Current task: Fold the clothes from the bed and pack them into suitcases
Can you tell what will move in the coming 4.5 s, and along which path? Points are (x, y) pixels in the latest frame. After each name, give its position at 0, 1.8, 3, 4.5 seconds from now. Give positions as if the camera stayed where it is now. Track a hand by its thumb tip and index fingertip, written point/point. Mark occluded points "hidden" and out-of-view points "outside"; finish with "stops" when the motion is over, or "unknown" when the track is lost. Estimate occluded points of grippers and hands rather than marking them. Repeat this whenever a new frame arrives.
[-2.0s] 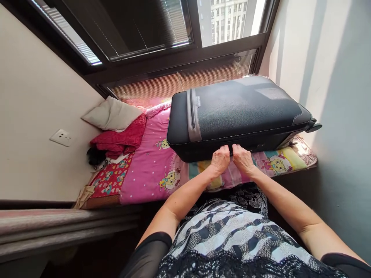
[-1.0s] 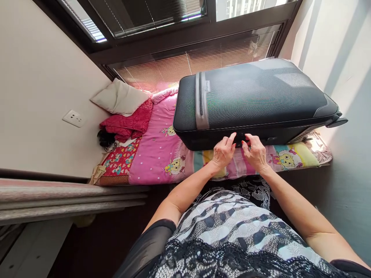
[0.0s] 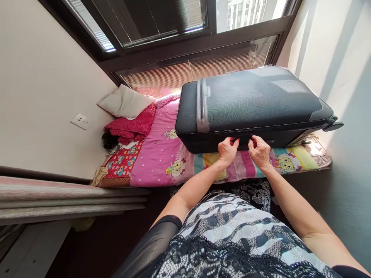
right hand: (250, 141)/(249, 138) (256, 138)/(258, 139) (245, 140)/(247, 140) (241, 139)/(240, 141)

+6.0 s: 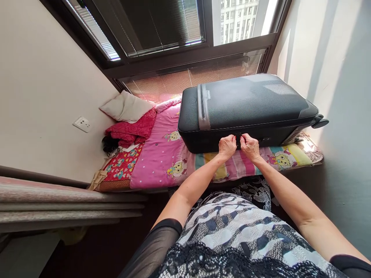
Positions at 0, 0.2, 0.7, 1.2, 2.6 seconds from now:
left hand: (235, 137)/(236, 142) (234, 137)/(236, 142) (234, 138)/(235, 143) (230, 138)/(232, 144) (182, 140)/(185, 144)
right hand: (241, 137)/(239, 139) (241, 138)/(239, 139) (241, 138)/(239, 140) (243, 138)/(242, 140) (293, 130)/(292, 130)

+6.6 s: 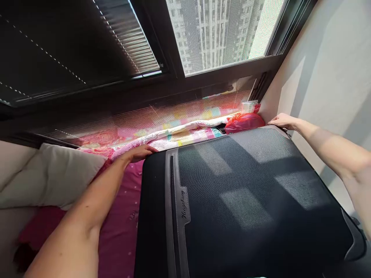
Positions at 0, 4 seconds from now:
dark grey wheeled suitcase: (243, 205) (219, 158)
left hand: (156, 155)/(159, 157) (125, 97)/(124, 100)
right hand: (268, 125)/(268, 128) (286, 112)/(285, 110)

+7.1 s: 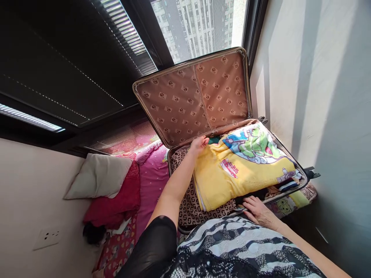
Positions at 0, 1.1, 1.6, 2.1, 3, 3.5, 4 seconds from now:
yellow cartoon blanket: (242, 168) (243, 163) (232, 174) (217, 189) (203, 199) (68, 257) (94, 274)
right hand: (246, 210)/(243, 208) (275, 162)/(283, 167) unknown

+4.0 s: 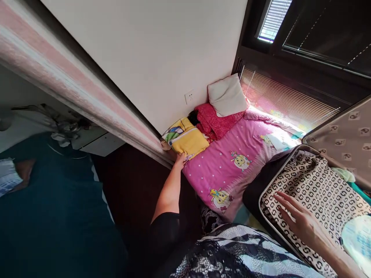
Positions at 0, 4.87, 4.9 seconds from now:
left hand: (186, 152)/(183, 152) (291, 188)/(288, 172) (292, 188)/(289, 172)
right hand: (282, 210)/(272, 197) outside outside

